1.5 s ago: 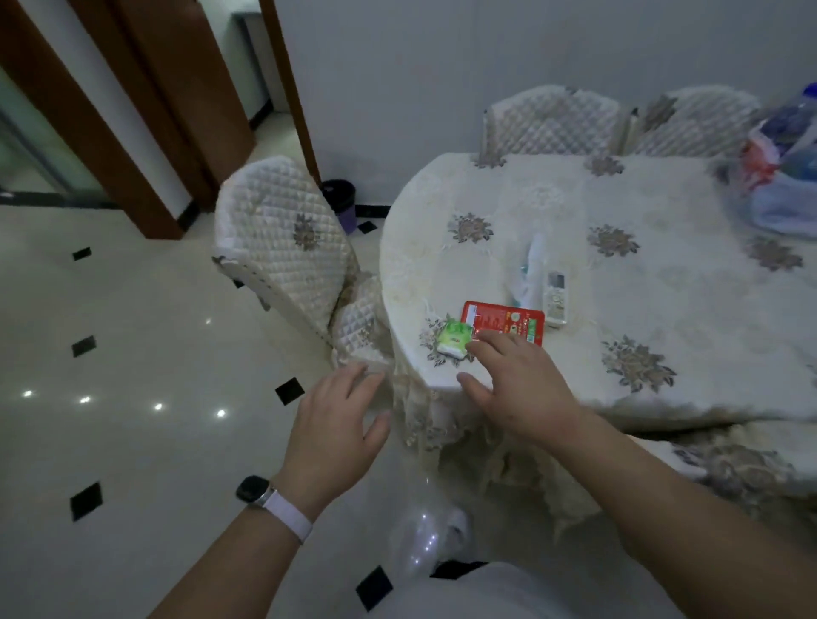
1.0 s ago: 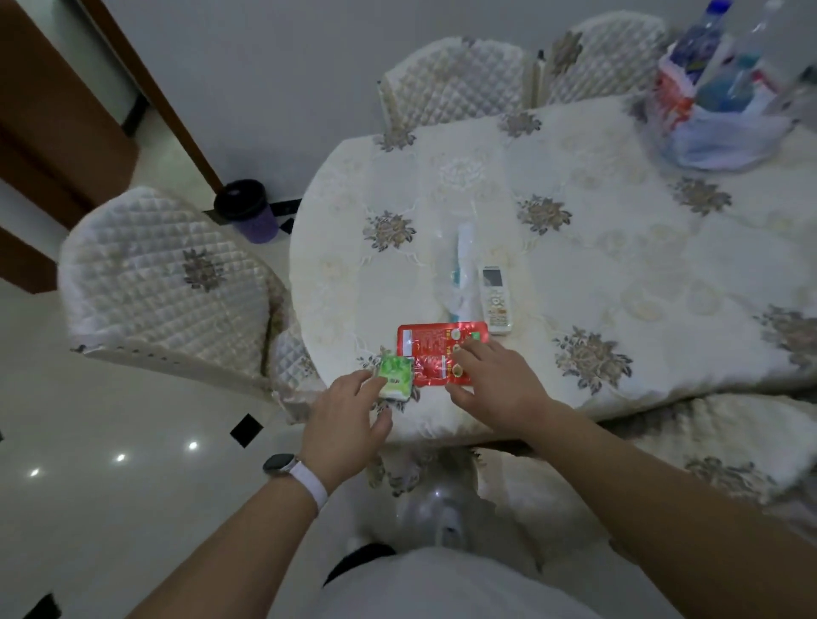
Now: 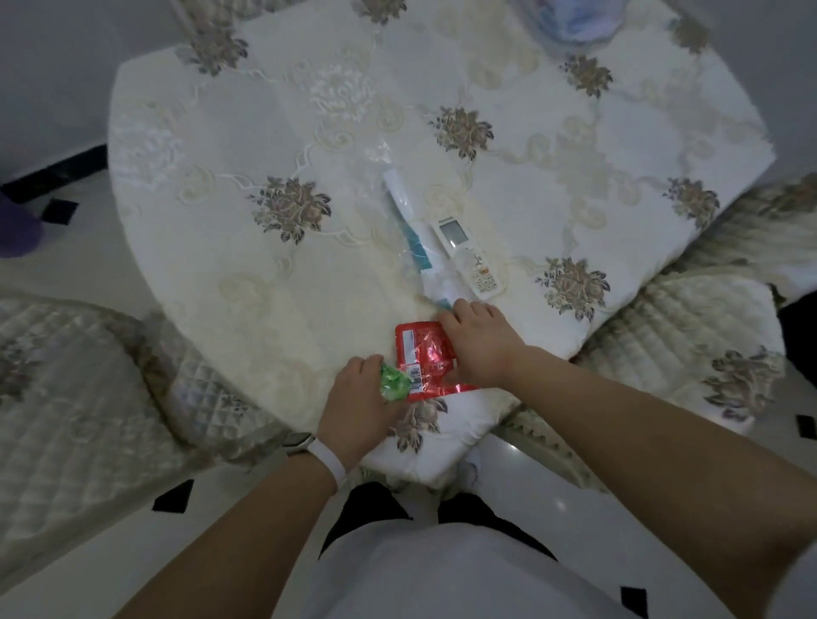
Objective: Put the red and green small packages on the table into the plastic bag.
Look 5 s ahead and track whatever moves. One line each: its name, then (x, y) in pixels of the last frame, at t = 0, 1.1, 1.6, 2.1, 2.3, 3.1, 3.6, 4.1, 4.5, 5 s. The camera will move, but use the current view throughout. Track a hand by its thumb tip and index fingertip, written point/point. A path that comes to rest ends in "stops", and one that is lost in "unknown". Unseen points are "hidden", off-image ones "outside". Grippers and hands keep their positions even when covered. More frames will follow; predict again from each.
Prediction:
red snack packet: (431, 360) outside outside outside outside outside outside outside outside outside
small green packet: (394, 383) outside outside outside outside outside outside outside outside outside
left hand: (407, 401)/(381, 359) outside outside outside outside outside outside outside outside outside
right hand: (443, 381)/(443, 319) outside outside outside outside outside outside outside outside outside

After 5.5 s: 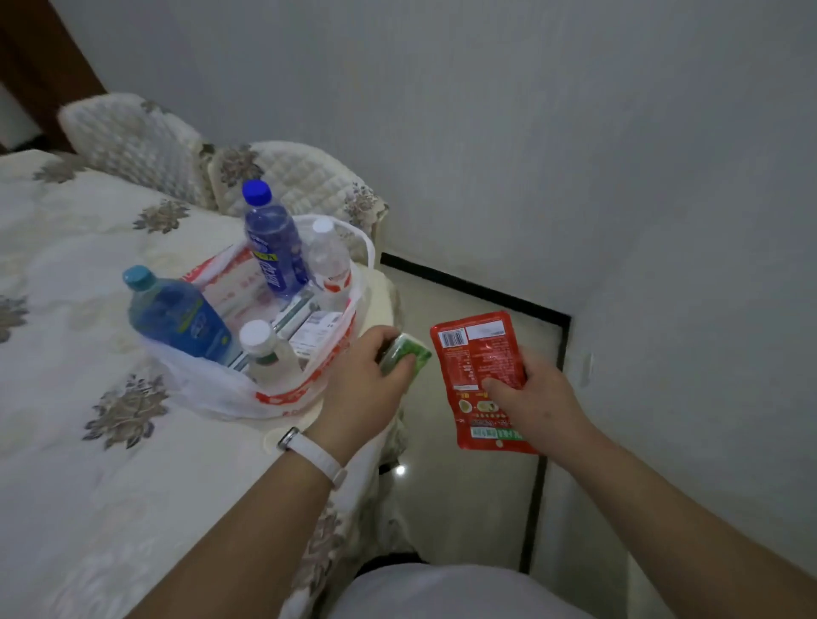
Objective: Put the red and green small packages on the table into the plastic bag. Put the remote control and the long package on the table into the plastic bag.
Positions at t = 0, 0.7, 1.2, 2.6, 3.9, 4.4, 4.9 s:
red snack packet: (485, 380) (355, 217) (301, 199) (253, 287) hidden hidden hidden
small green packet: (406, 354) (271, 225) (214, 259) (224, 291) hidden hidden hidden
left hand: (415, 355)/(414, 346) (270, 226)/(270, 209) (207, 258)/(205, 241) (175, 302)/(163, 291) unknown
right hand: (480, 373)/(483, 350) (353, 215)/(347, 195) (293, 187)/(280, 178) (219, 254)/(218, 254) outside unknown

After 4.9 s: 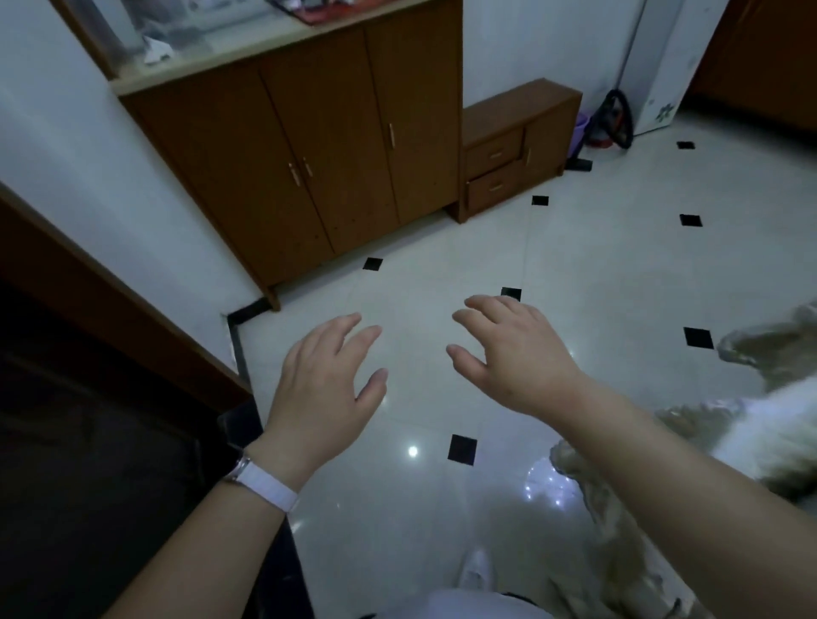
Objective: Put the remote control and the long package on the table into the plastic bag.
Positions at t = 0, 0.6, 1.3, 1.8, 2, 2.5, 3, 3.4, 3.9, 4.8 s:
left hand: (380, 372)/(372, 333) (463, 208)/(465, 191) (588, 126)/(597, 119) (753, 72)/(765, 65) (794, 74)/(809, 66) outside outside outside outside outside
right hand: (454, 349)/(462, 325) (522, 204)/(536, 200) (637, 136)/(654, 144) outside outside outside outside outside outside outside

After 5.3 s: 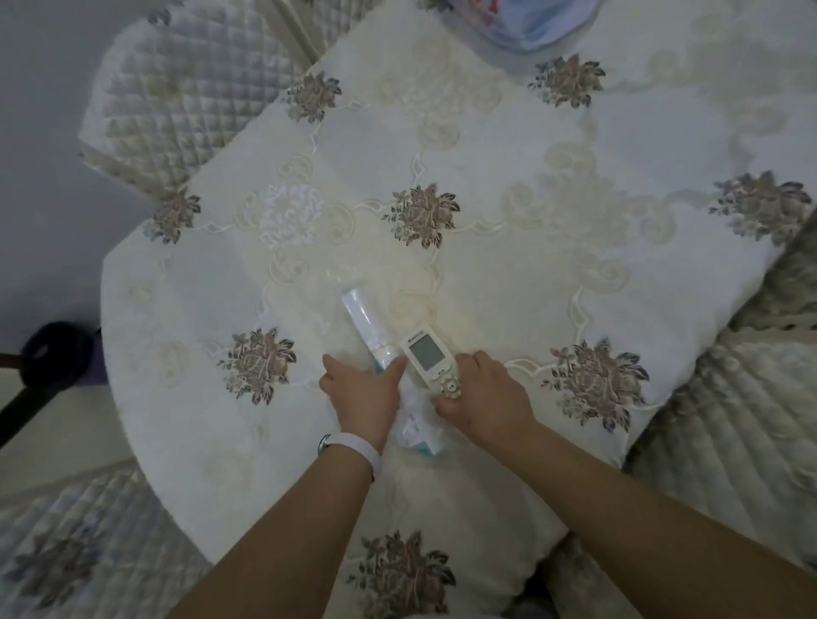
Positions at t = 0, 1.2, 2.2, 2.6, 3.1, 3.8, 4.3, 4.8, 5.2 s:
white remote control: (438, 366) (479, 541) outside outside outside outside outside outside outside
long clear-wrapped package: (387, 364) (372, 446) outside outside outside outside outside outside outside
left hand: (403, 359)/(331, 357) (360, 505)/(357, 462) outside unknown
right hand: (433, 394)/(457, 368) (427, 612)/(459, 600) unknown

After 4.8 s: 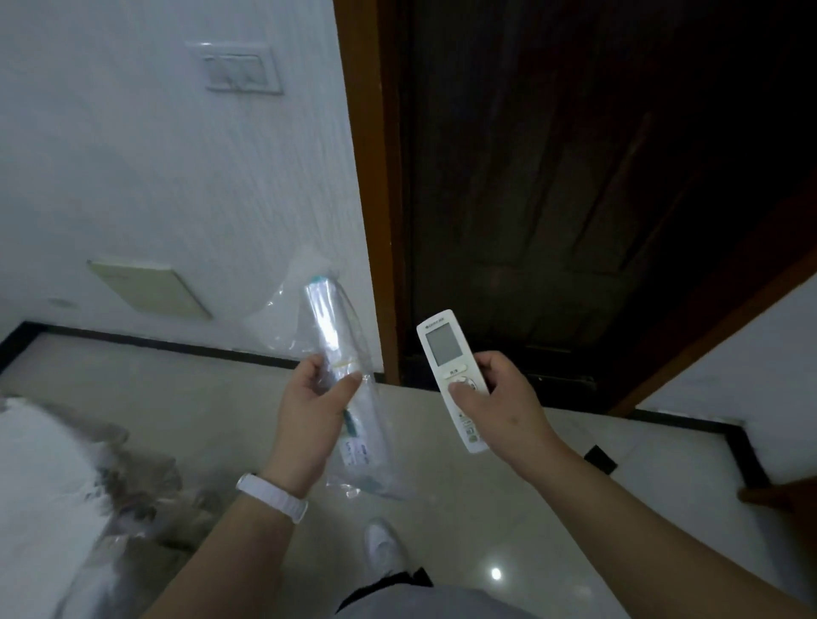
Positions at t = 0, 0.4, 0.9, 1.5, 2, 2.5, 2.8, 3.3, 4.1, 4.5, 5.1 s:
white remote control: (456, 379) (321, 278) (206, 228) (39, 211) outside outside outside outside outside outside outside
long clear-wrapped package: (343, 376) (246, 298) (132, 286) outside outside outside outside outside outside outside outside
left hand: (356, 373)/(351, 361) (242, 285)/(235, 280) (133, 261)/(120, 262) outside outside outside outside outside outside outside outside
right hand: (454, 381)/(460, 362) (317, 280)/(322, 264) (204, 229)/(205, 219) (39, 214)/(33, 204) outside outside outside outside outside outside outside

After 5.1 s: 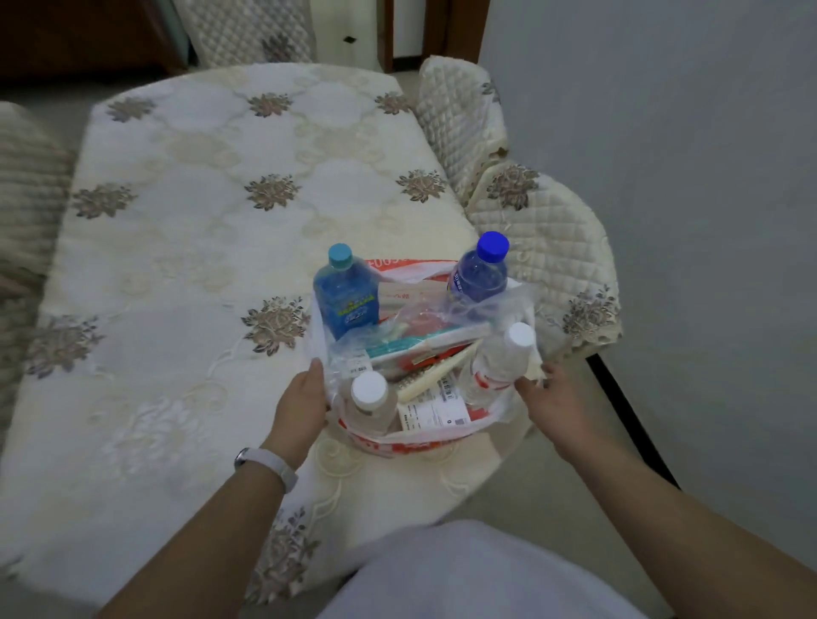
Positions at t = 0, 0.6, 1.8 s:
white and red plastic bag: (421, 376) (431, 377) (476, 380)
left hand: (321, 356)/(335, 382) (315, 379)/(305, 412) (433, 341)/(420, 305)
right hand: (511, 376)/(533, 366) (551, 351)/(549, 360) (589, 330)/(589, 305)

